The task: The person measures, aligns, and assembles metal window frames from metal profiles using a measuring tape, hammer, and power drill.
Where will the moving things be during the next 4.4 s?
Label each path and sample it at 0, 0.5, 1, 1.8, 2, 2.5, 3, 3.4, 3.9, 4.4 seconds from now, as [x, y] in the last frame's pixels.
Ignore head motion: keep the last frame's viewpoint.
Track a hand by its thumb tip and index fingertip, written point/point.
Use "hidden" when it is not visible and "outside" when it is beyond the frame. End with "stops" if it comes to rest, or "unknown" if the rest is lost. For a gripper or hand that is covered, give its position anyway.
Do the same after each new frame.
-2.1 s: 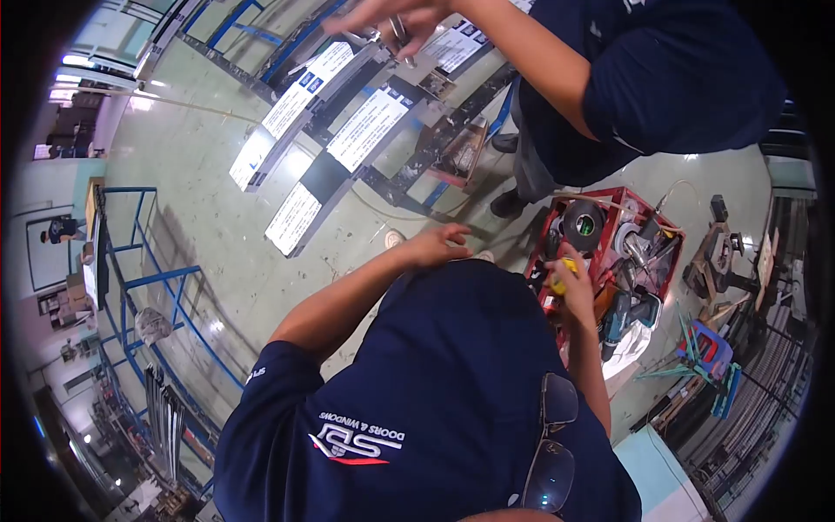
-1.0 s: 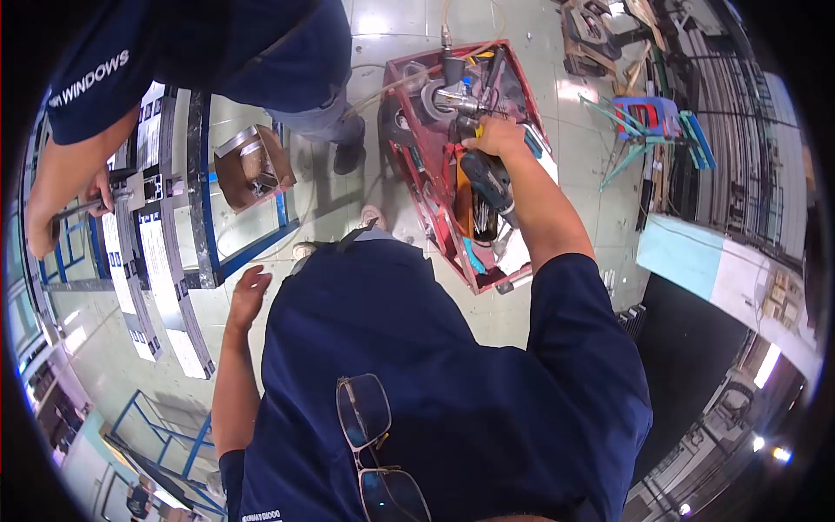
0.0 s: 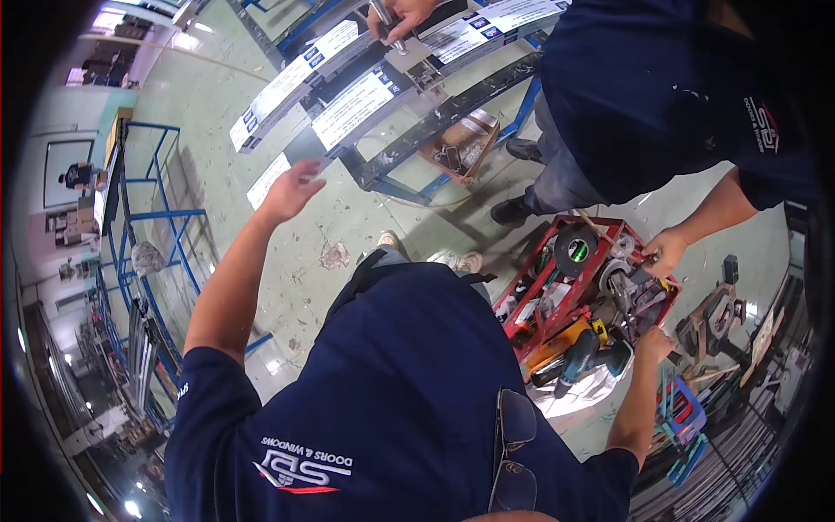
black-handled hammer: hidden hidden [424, 128] [409, 132] [417, 139] [408, 140] [416, 249] [424, 260] [502, 358] [565, 393]
left hand: [322, 182]/[315, 164] [368, 75]/[373, 31] [390, 78]/[410, 39] [392, 79]/[410, 35] [392, 79]/[409, 36] [390, 80]/[407, 36] [333, 118]/[323, 79] [363, 143]/[368, 108] [371, 162]/[370, 127] [343, 186]/[333, 159]
right hand: [647, 333]/[652, 337] [558, 387]/[561, 391] [421, 139]/[403, 142] [407, 133]/[390, 136] [413, 138]/[394, 138] [405, 145]/[385, 151] [407, 263]/[401, 275] [420, 281]/[419, 292] [495, 371]/[494, 375] [558, 398]/[558, 401]

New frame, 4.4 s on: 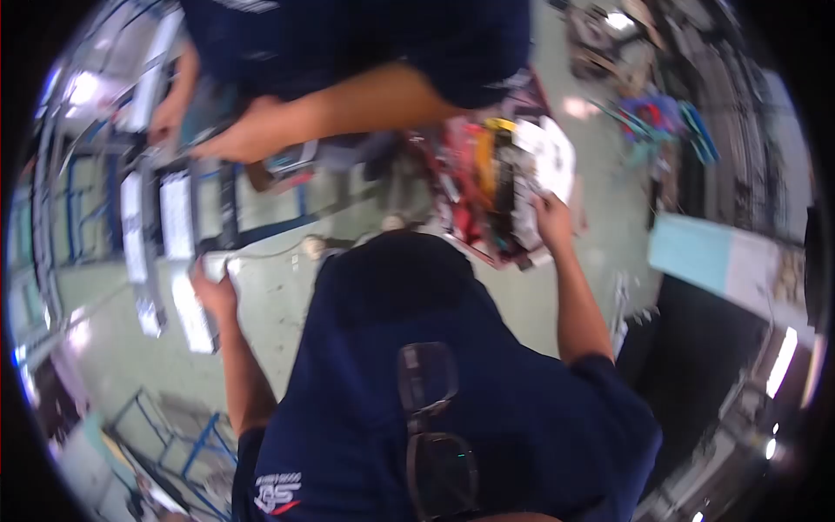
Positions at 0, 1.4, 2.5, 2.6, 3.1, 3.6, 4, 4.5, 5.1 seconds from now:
left hand: [226, 263]/[201, 256] [275, 303]/[252, 295] [193, 288]/[175, 279] [192, 288]/[175, 280] unknown
right hand: [535, 196]/[540, 199] [499, 173]/[510, 162] [192, 135]/[192, 126] [184, 143]/[186, 131] [180, 139]/[191, 131] [172, 147]/[179, 142] [152, 159]/[162, 149] [229, 149]/[216, 140] [474, 225]/[477, 226]

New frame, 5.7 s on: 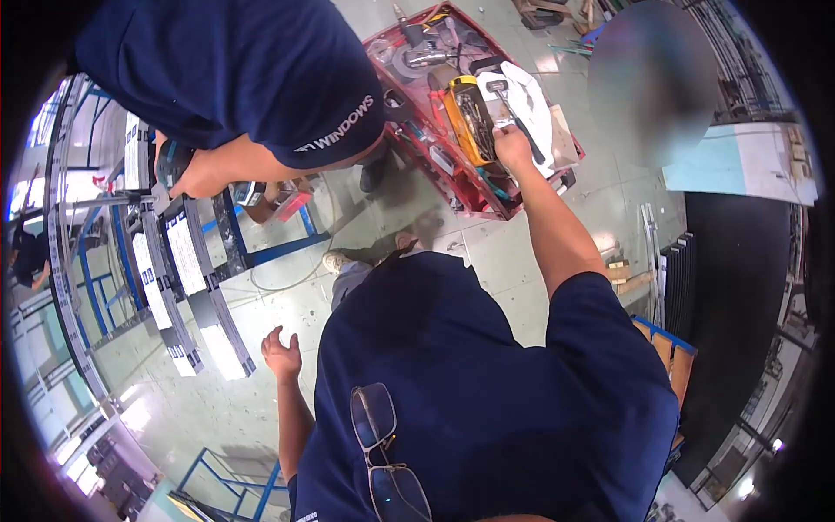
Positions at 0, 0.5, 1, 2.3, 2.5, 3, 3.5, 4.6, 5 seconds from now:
left hand: [296, 337]/[281, 326] [350, 360]/[337, 357] [305, 329]/[309, 335] unknown
right hand: [495, 130]/[501, 136] [442, 181]/[446, 179] [431, 167]/[446, 175] [463, 183]/[466, 182] [458, 180]/[461, 180] [470, 94]/[472, 93] unknown

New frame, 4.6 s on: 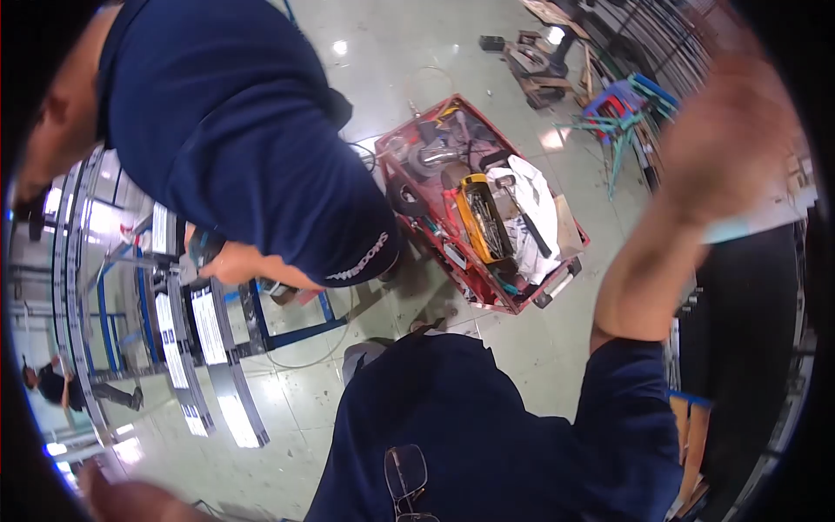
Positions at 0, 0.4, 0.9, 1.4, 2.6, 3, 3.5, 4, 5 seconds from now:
gray pneumatic screwdriver: hidden hidden [427, 132] [427, 132] [427, 132] [427, 132] [427, 132] [424, 132] [531, 102]
small metal screws: hidden hidden hidden hidden hidden [397, 272] [391, 314] [388, 342] [383, 393]
left hand: [176, 503]/[138, 471] [318, 420]/[315, 415] [309, 420]/[300, 414] [351, 386]/[345, 389] [368, 301]/[366, 307] [390, 280]/[398, 283] [384, 309]/[388, 311] [385, 336]/[386, 341] [385, 404]/[386, 393]
right hand: [662, 67]/[665, 42] [477, 229]/[476, 225] [402, 146]/[398, 143] [391, 147]/[392, 151] [402, 203]/[402, 205] [405, 262]/[402, 264] [400, 143]/[400, 144] [421, 139]/[419, 139] [522, 144]/[525, 119]

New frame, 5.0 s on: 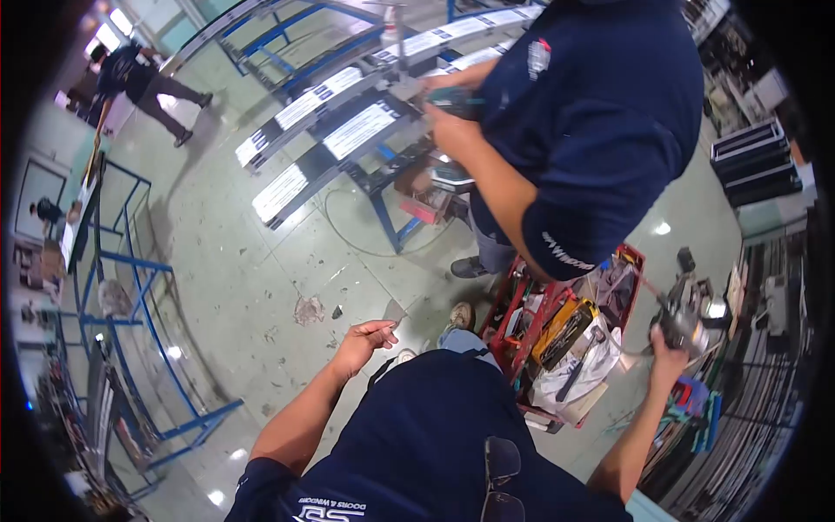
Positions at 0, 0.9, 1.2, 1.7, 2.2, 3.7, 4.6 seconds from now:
gray pneumatic screwdriver: [681, 321] [400, 229] [389, 184] [375, 224] [336, 276] [517, 189] [465, 123]
small metal screws: [395, 322] [288, 280] [291, 265] [282, 223] [293, 220] [450, 124] [418, 107]
left hand: [387, 329]/[395, 325] [270, 282]/[283, 275] [268, 253]/[284, 256] [269, 211]/[283, 206] [285, 210]/[297, 204] [441, 112]/[452, 115] [415, 105]/[430, 105]
right hand: [652, 331]/[668, 324] [394, 271]/[396, 261] [380, 223]/[377, 215] [336, 265]/[344, 234] [316, 288]/[325, 261] [495, 202]/[497, 177] [450, 124]/[460, 128]

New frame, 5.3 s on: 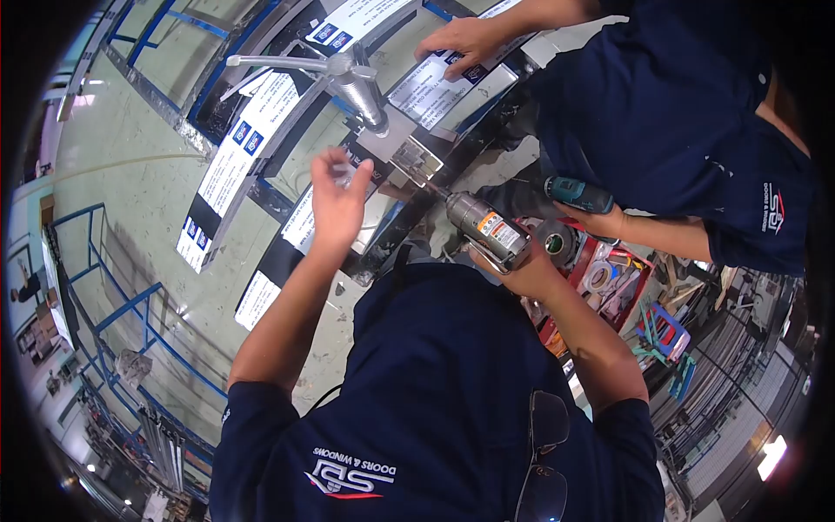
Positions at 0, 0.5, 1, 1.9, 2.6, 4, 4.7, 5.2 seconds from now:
gray pneumatic screwdriver: [488, 230] [482, 240] [481, 241] [472, 229] [467, 231] [473, 229] [468, 227] [466, 228]
left hand: [371, 165]/[352, 157] [381, 142]/[347, 117] [384, 141]/[363, 119] [382, 142]/[361, 122] [382, 144]/[358, 120] [382, 142]/[356, 116] [382, 143]/[360, 112] [383, 143]/[365, 117]
right hand: [470, 258]/[478, 221] [464, 264]/[471, 225] [475, 258]/[477, 225] [462, 252]/[462, 212] [467, 260]/[465, 203] [468, 258]/[469, 207] [459, 251]/[459, 210] [459, 250]/[458, 211]

